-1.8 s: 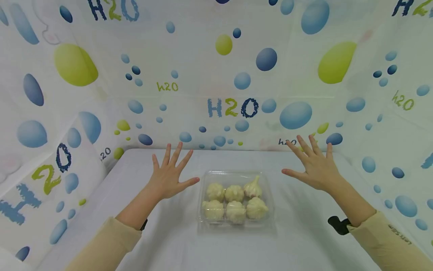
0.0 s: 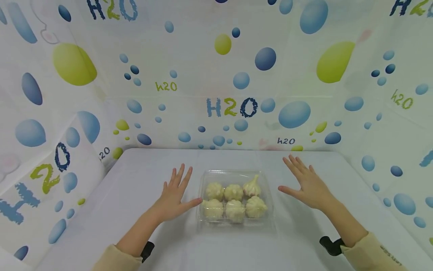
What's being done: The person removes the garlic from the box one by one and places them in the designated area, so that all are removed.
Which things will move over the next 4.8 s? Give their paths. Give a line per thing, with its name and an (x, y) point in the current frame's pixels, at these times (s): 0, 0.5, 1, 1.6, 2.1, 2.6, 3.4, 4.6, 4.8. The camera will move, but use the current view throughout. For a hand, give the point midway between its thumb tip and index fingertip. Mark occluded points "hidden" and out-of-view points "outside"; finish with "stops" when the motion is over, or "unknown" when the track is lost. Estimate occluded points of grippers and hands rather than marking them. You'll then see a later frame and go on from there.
right hand: (276, 173) (269, 183) (264, 192) (262, 198) (261, 200) (261, 203) (261, 204) (263, 208) (263, 208)

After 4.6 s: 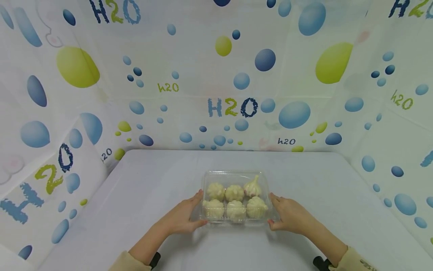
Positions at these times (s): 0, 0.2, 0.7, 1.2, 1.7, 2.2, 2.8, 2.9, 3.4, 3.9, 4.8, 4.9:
left hand: (199, 204) (199, 205) (199, 205) (199, 205) (199, 206) (200, 205) (206, 201) (207, 201) (205, 203) (199, 210) (196, 195) (196, 190)
right hand: (264, 207) (264, 208) (264, 209) (263, 210) (266, 209) (268, 207) (267, 198) (268, 197) (268, 199) (267, 209) (268, 193) (269, 187)

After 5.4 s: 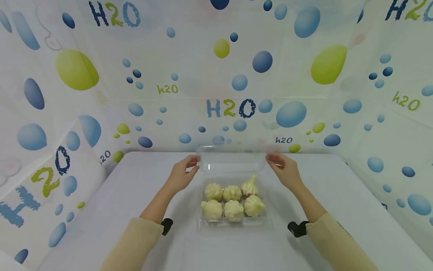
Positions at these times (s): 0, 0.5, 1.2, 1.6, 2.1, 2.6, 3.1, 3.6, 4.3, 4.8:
left hand: (194, 162) (196, 155) (198, 161) (199, 164) (198, 165) (194, 168) (195, 172) (196, 180) (203, 192) (203, 196)
right hand: (262, 159) (257, 154) (256, 161) (254, 165) (254, 166) (257, 162) (256, 159) (247, 163) (230, 171) (219, 175)

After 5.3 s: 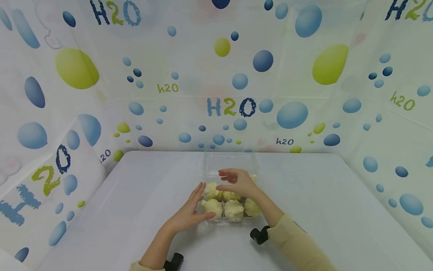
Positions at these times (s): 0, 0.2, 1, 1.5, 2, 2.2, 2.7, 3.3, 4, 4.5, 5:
white garlic bulb: (214, 191) (214, 191) (214, 191) (214, 190) (214, 189) (214, 187) (214, 184) (221, 180) (232, 176) (244, 171) (256, 169)
right hand: (213, 179) (211, 181) (207, 187) (207, 189) (206, 188) (206, 187) (207, 184) (213, 180) (224, 175) (236, 171) (249, 168)

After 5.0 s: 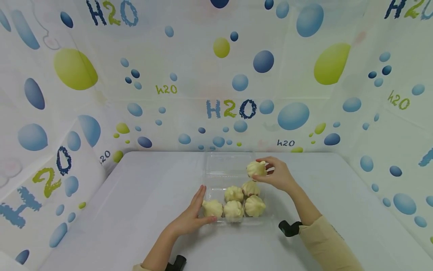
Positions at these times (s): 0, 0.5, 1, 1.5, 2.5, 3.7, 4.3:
white garlic bulb: (256, 169) (271, 168) (282, 167) (285, 173) (283, 184) (284, 187) (280, 188)
right hand: (249, 169) (264, 166) (276, 165) (279, 171) (276, 181) (277, 181) (277, 177)

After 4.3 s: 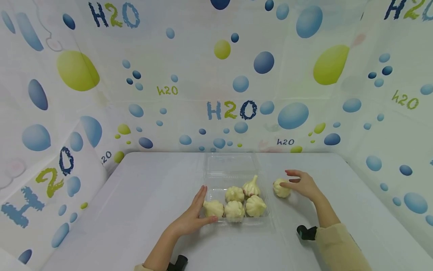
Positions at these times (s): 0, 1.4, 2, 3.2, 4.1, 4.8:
right hand: (278, 177) (268, 169) (254, 171) (230, 178) (225, 186) (221, 192)

